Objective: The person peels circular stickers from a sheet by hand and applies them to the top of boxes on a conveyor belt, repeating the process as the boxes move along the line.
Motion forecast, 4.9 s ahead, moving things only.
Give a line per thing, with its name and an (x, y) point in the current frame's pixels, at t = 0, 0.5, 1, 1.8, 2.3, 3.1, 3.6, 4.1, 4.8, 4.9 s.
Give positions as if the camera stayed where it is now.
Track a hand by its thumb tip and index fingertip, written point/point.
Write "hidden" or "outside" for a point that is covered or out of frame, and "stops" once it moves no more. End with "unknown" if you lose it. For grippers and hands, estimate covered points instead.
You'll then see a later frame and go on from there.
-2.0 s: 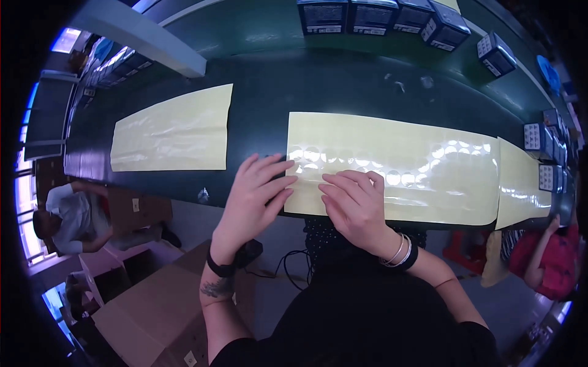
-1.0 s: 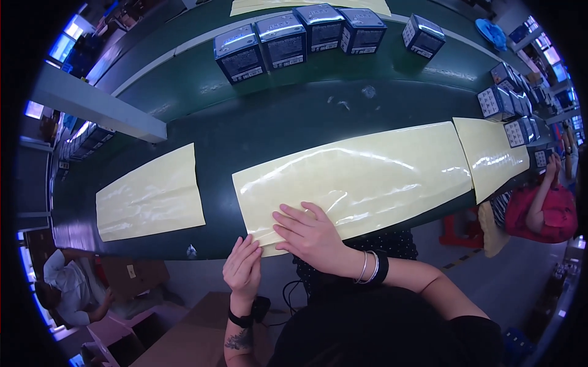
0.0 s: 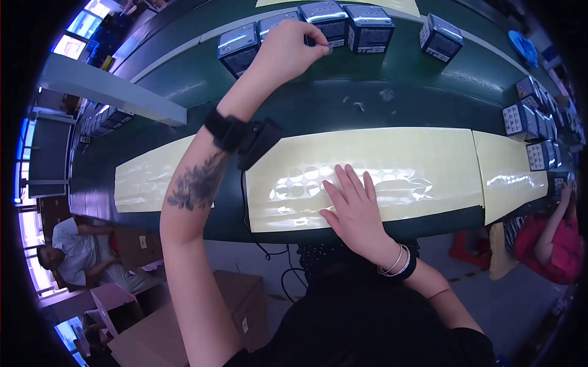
yellow sheet of round stickers: (367, 179) (365, 177) (362, 176) (361, 177) (369, 174) (369, 174) (361, 178) (370, 176) (385, 174) (385, 174)
clear round sticker: (328, 49) (319, 18) hidden hidden hidden hidden hidden hidden hidden hidden
left hand: (324, 50)/(317, 46) (321, 24)/(320, 15) (312, 25)/(309, 20) (303, 205)/(305, 198) (337, 89)/(331, 74) (321, 28)/(321, 16) (320, 206)/(323, 195) (325, 188)/(324, 183) (382, 23)/(384, 14) (376, 22)/(378, 11)

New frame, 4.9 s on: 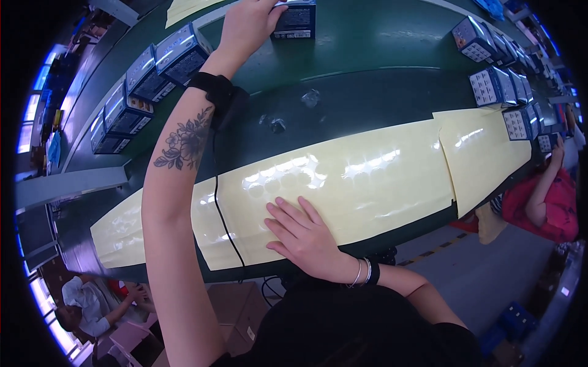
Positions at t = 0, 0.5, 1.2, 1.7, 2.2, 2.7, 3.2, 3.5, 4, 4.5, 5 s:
yellow sheet of round stickers: (326, 190) (309, 200) (307, 199) (305, 201) (309, 203) (327, 195) (354, 184) (364, 180) (358, 180) (362, 175) (356, 179)
blue product box: (472, 39) (472, 39) (472, 39) (472, 39) (472, 39) (472, 39) (472, 34) (442, 29) (433, 19) (418, 19) (418, 19)
clear round sticker: hidden hidden hidden hidden hidden (269, 171) (450, 4) outside (417, 21) (406, 13) hidden
left hand: (282, 10)/outside (239, 207)/(245, 185) (254, 248)/(254, 237) (240, 239)/(235, 224) (229, 244)/(231, 241) (269, 180)/(261, 169) (466, 44)/(448, 3) (432, 29)/outside (424, 35)/(416, 22) (406, 20)/(404, 15) (394, 17)/(396, 10)
right hand: (272, 244)/(269, 221) (324, 236)/(318, 224) (268, 250)/(262, 233) (249, 237)/(244, 219) (243, 238)/(239, 221) (335, 229)/(337, 203) (362, 212)/(373, 188) (365, 211)/(374, 190) (366, 208)/(372, 190) (368, 205)/(374, 189) (364, 206)/(367, 186)

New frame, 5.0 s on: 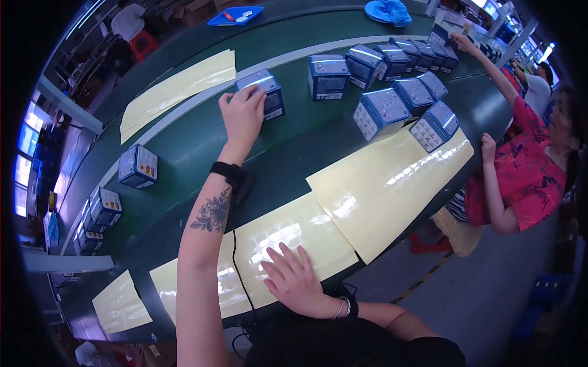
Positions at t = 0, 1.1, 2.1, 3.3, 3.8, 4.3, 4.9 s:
yellow sheet of round stickers: (255, 261) (242, 268) (238, 263) (249, 257) (248, 250) (250, 248) (263, 244)
clear round sticker: hidden hidden hidden (306, 165) (319, 79) (315, 83) hidden
left hand: (261, 98)/(261, 89) (265, 281)/(250, 261) (309, 261)/(306, 242) (306, 168)/(304, 159) (317, 81)/(314, 77) (312, 87)/(309, 84) (317, 97)/(316, 88)
right hand: (267, 282)/(266, 265) (379, 70)/(378, 45) (322, 262)/(312, 237) (316, 258)/(312, 241) (316, 259)/(314, 242) (317, 258)/(315, 241) (340, 247)/(335, 216)

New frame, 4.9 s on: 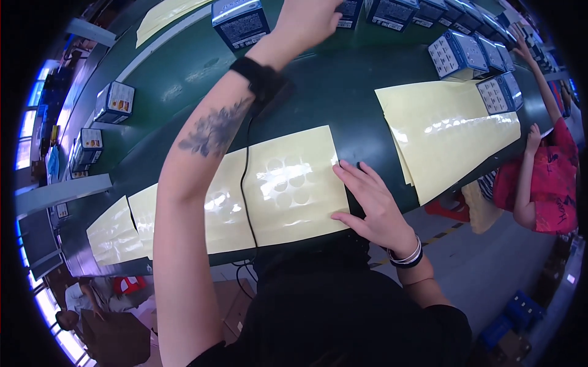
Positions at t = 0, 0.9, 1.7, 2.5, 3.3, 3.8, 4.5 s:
yellow sheet of round stickers: (239, 197) (245, 191) hidden (255, 180) (264, 173) (267, 170) (271, 168)
left hand: (341, 18)/(342, 6) (329, 184)/(333, 173) (375, 1)/outside (347, 188)/(351, 177) (348, 187)/(352, 180) (349, 190)/(353, 182) (366, 190)/(369, 182)

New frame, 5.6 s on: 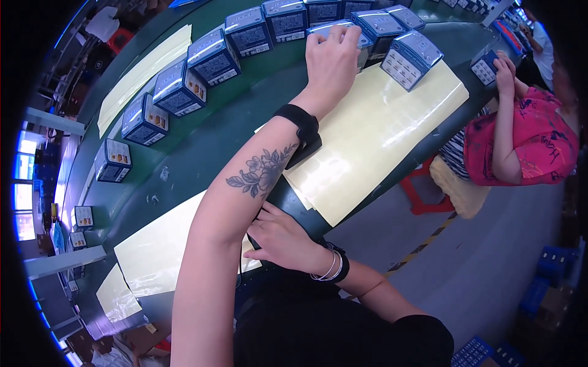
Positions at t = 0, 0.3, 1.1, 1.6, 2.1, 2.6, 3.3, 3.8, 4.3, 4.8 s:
yellow sheet of round stickers: (184, 246) (181, 246) (182, 245) (185, 242) (191, 241) (194, 240) (190, 242) (189, 241) (190, 239) (201, 235)
clear round sticker: hidden hidden hidden hidden hidden hidden hidden hidden (242, 221) (223, 136)
left hand: (358, 47)/(356, 44) (352, 53)/(354, 51) (233, 233)/(231, 215) (246, 231)/(244, 224) (210, 101)/(206, 96) (208, 74)/(203, 67) (232, 230)/(229, 216) (241, 229)/(237, 221) (242, 227)/(238, 224) (224, 140)/(214, 132)
right hand: (246, 255)/(242, 226) (251, 257)/(245, 226) (248, 233)/(239, 209) (254, 233)/(247, 214) (253, 238)/(248, 218) (256, 241)/(251, 220) (248, 238)/(243, 214) (247, 236)/(244, 214) (250, 235)/(245, 211) (258, 238)/(253, 208)

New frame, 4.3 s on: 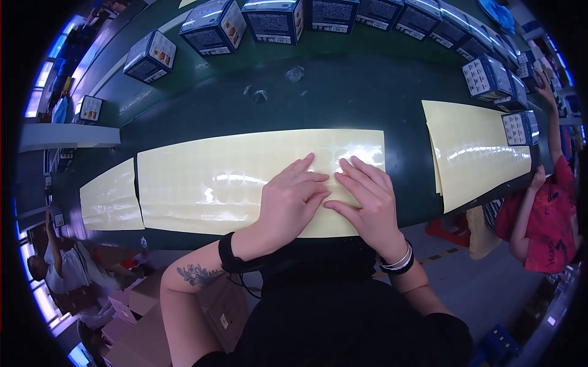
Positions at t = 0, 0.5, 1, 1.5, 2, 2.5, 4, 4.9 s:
yellow sheet of round stickers: (257, 183) (275, 184) (271, 180) (273, 177) (270, 176) (273, 174) (284, 169) (280, 167)
clear round sticker: (329, 185) (368, 83) outside hidden hidden hidden hidden hidden
left hand: (325, 192)/(323, 187) (365, 88)/(360, 73) (359, 6)/outside (357, 2)/outside (325, 170)/(330, 153) (319, 169)/(322, 163) (365, 13)/(368, 2) (338, 169)/(346, 161)
right hand: (330, 203)/(339, 175) (336, 210)/(348, 176) (327, 213)/(339, 180) (357, 194)/(364, 171) (343, 176)/(348, 153) (336, 176)/(342, 156) (357, 170)/(359, 143) (354, 169)/(358, 153)

